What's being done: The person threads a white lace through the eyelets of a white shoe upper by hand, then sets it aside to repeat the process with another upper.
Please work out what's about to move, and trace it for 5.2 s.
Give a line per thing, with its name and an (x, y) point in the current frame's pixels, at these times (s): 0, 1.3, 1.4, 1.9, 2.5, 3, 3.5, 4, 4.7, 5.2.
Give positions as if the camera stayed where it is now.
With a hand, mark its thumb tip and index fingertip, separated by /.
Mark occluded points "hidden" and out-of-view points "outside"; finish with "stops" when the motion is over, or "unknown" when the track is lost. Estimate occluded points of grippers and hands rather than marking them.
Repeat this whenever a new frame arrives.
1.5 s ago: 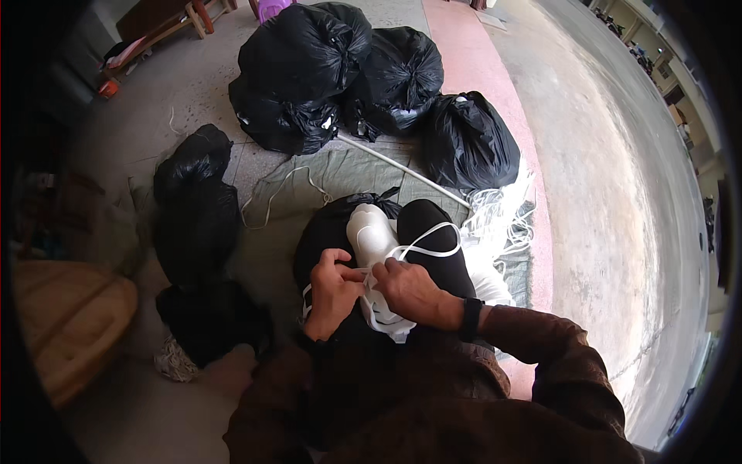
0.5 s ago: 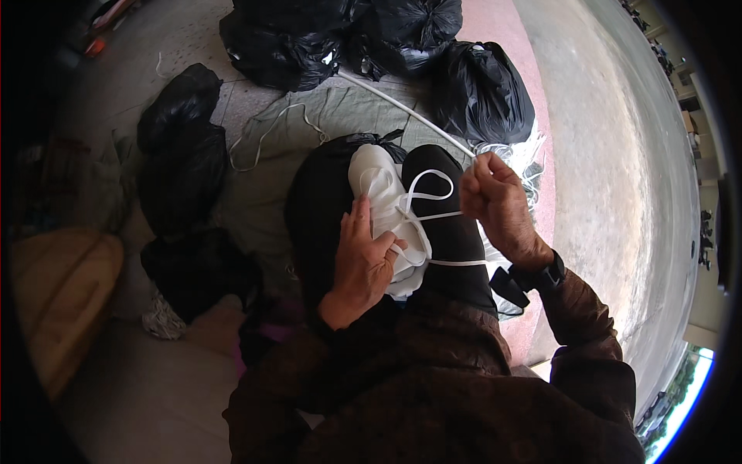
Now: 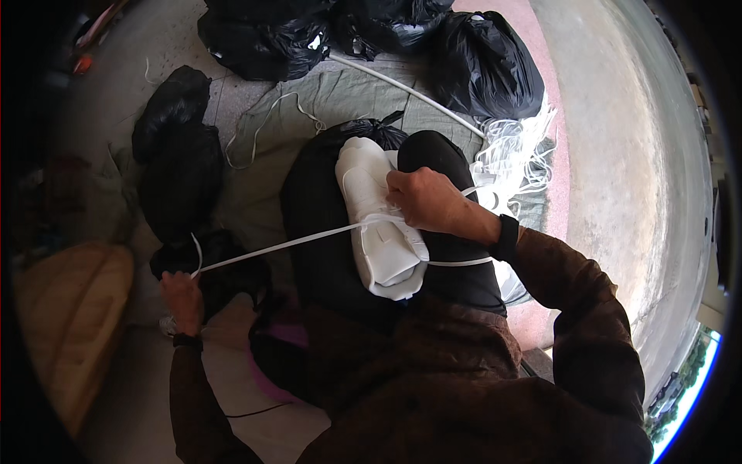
white shoe upper: (378, 218) (380, 218) (378, 218) (380, 218) (379, 216) (383, 222) (384, 230) (368, 234) (370, 219) (370, 221)
white shoelace: (369, 222) (372, 222) (369, 225) (368, 225) (373, 221) (374, 227) (370, 241) (359, 254) (371, 231) (369, 232)
left hand: (215, 262)/(211, 270) (301, 250)/(308, 242) (335, 248)/(341, 238) (355, 243)/(355, 238) (362, 239)/(359, 235) (361, 254)/(359, 223) (417, 325)/(410, 312) (410, 280)/(421, 263) (379, 264)/(415, 273) (376, 270)/(413, 277)
right hand: (401, 198)/(407, 191) (416, 223)/(411, 207) (413, 222)/(411, 209) (413, 215)/(415, 210) (412, 217)/(414, 211) (426, 235)/(411, 221) (418, 251)/(409, 231) (409, 283)/(399, 281) (407, 231)/(408, 227) (399, 246)/(391, 239)

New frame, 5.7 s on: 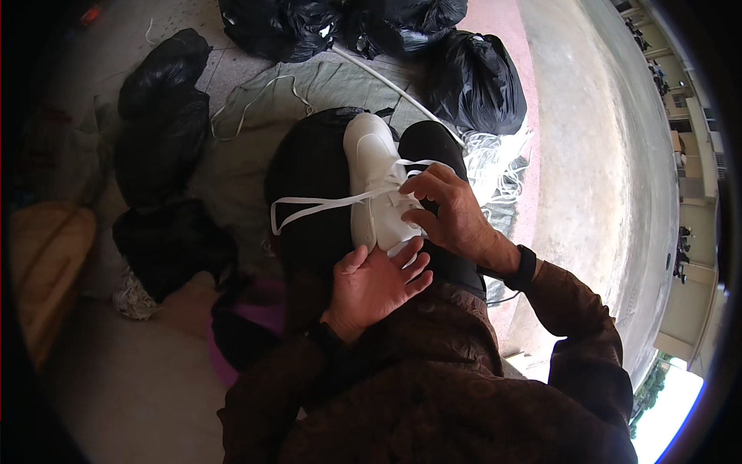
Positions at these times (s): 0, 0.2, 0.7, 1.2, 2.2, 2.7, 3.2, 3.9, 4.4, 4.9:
white shoe upper: (378, 186) (377, 183) (378, 189) (376, 189) (379, 193) (376, 189) (374, 169) (386, 192) (388, 192) (392, 189)
white shoelace: (376, 193) (371, 192) (373, 196) (373, 197) (378, 198) (366, 203) (357, 195) (378, 206) (397, 203) (389, 193)
left hand: (358, 245)/(401, 232) (357, 242)/(405, 234) (367, 246)/(375, 257) (367, 244)/(374, 255) (352, 250)/(366, 254) (256, 321)/(250, 308) (370, 246)/(356, 189) (364, 230)/(355, 194) (359, 193)/(366, 194) (385, 218)/(375, 218)
right hand: (409, 216)/(408, 201) (396, 210)/(393, 203) (394, 194)/(382, 183) (399, 192)/(394, 181) (407, 178)/(407, 179) (390, 201)/(387, 182) (373, 209)/(375, 183) (418, 246)/(426, 221) (571, 201)/(579, 195) (405, 210)/(413, 190)

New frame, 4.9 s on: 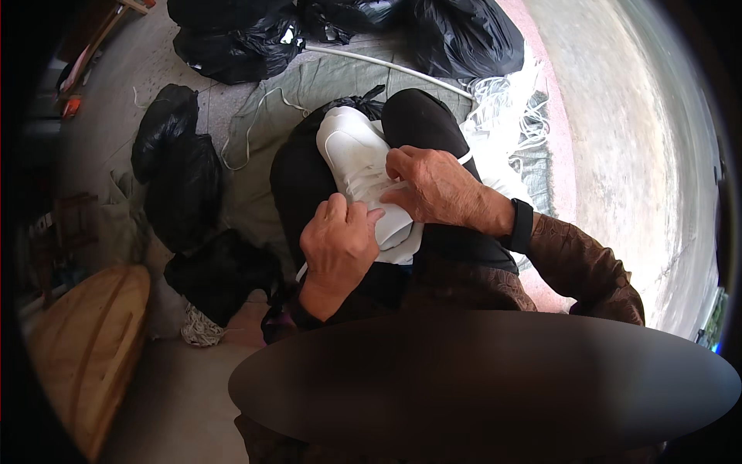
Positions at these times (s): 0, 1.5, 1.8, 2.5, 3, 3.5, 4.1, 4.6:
white shoelace: (369, 186) (343, 193) (353, 191) (359, 192) (356, 189) (356, 193) stops
left hand: (371, 212)/(359, 216) (370, 198)/(365, 194) (358, 202)/(354, 200) (356, 201)/(356, 199) (364, 194)/(347, 186) (369, 195)/(346, 184) (373, 194)/(347, 183) (353, 203)/(328, 182)
right hand: (394, 196)/(393, 174) (389, 216)/(385, 229) (389, 217)/(386, 229) (393, 216)/(391, 229) (397, 248)/(395, 203) (387, 218)/(383, 192) (376, 208)/(378, 185) (404, 160)/(409, 148)

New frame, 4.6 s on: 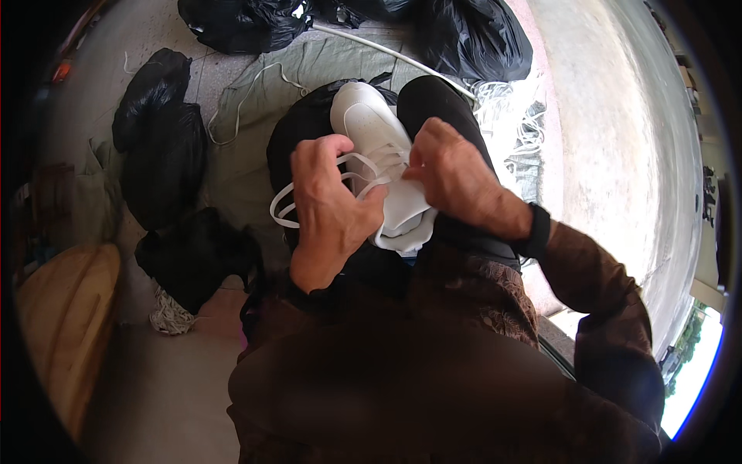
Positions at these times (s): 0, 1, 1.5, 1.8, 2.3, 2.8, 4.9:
white shoelace: (369, 177) (392, 176) (380, 170) (386, 179) (389, 177) (384, 184) (375, 164)
left hand: (368, 185)/(344, 159) (149, 287)/(159, 281) (394, 227)/(382, 179) (386, 229)/(369, 189) (137, 273)/(138, 282) (357, 207)/(358, 201) (361, 209)/(360, 180)
right hand: (423, 147)/(429, 135) (530, 74)/(527, 86) (407, 175)/(415, 157) (414, 168)/(428, 163) (433, 170)/(430, 168) (418, 170)/(412, 167) (416, 186)/(414, 177)

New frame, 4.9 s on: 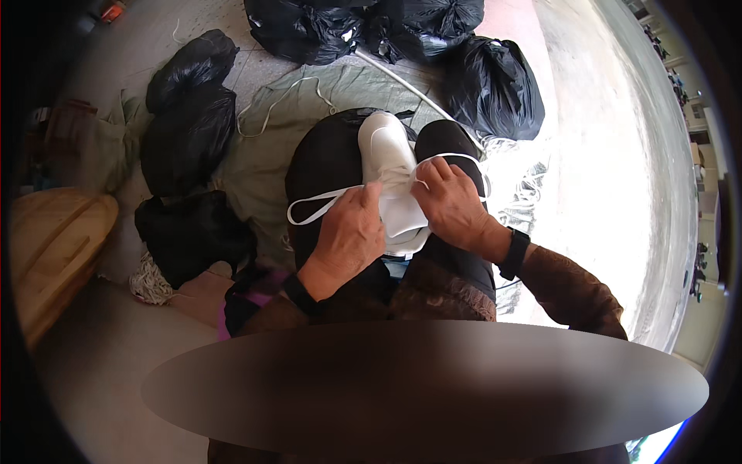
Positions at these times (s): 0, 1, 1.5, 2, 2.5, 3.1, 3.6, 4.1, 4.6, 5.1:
white shoelace: (391, 180) (388, 197) (408, 213) (383, 204) (398, 199) (380, 208) (385, 206) (390, 201) (379, 204) (396, 195)
left hand: (370, 214)/(377, 189) (375, 260)/(373, 244) (402, 237)/(389, 233) (254, 244)/(249, 243) (324, 209)/(318, 230) (280, 199)/(286, 203) (369, 213)/(359, 210) (374, 219)/(376, 195) (367, 219)/(353, 192) (371, 223)/(355, 196)
right hand: (420, 207)/(420, 198) (387, 274)/(384, 265) (477, 174)/(475, 186) (419, 184)/(425, 181) (435, 210)/(439, 206) (415, 213)/(408, 205) (421, 211)/(425, 200) (429, 212)/(427, 189) (415, 219)/(417, 207) (382, 228)/(384, 217)

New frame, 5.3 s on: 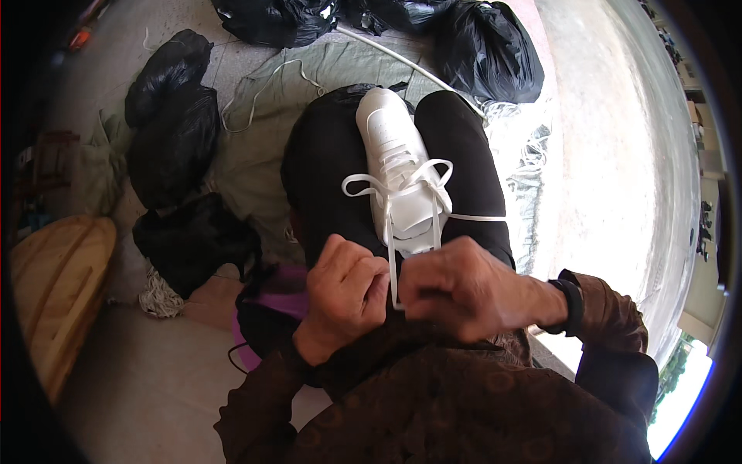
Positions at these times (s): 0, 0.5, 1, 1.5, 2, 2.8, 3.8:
white shoelace: (400, 189) (417, 182) (418, 199) (404, 189) (404, 204) (403, 198) (414, 195)
left hand: (388, 263)/(387, 250) (444, 257)/(440, 228) (406, 234)/(391, 225) (420, 243)/(400, 241) (293, 221)/(279, 207) (383, 233)/(372, 231) (250, 228)/(257, 260)
right hand: (414, 293)/(419, 289) (397, 309)/(409, 301) (539, 152)/(536, 167) (429, 186)/(423, 166) (526, 153)/(526, 154) (424, 192)/(422, 178) (547, 135)/(546, 146)

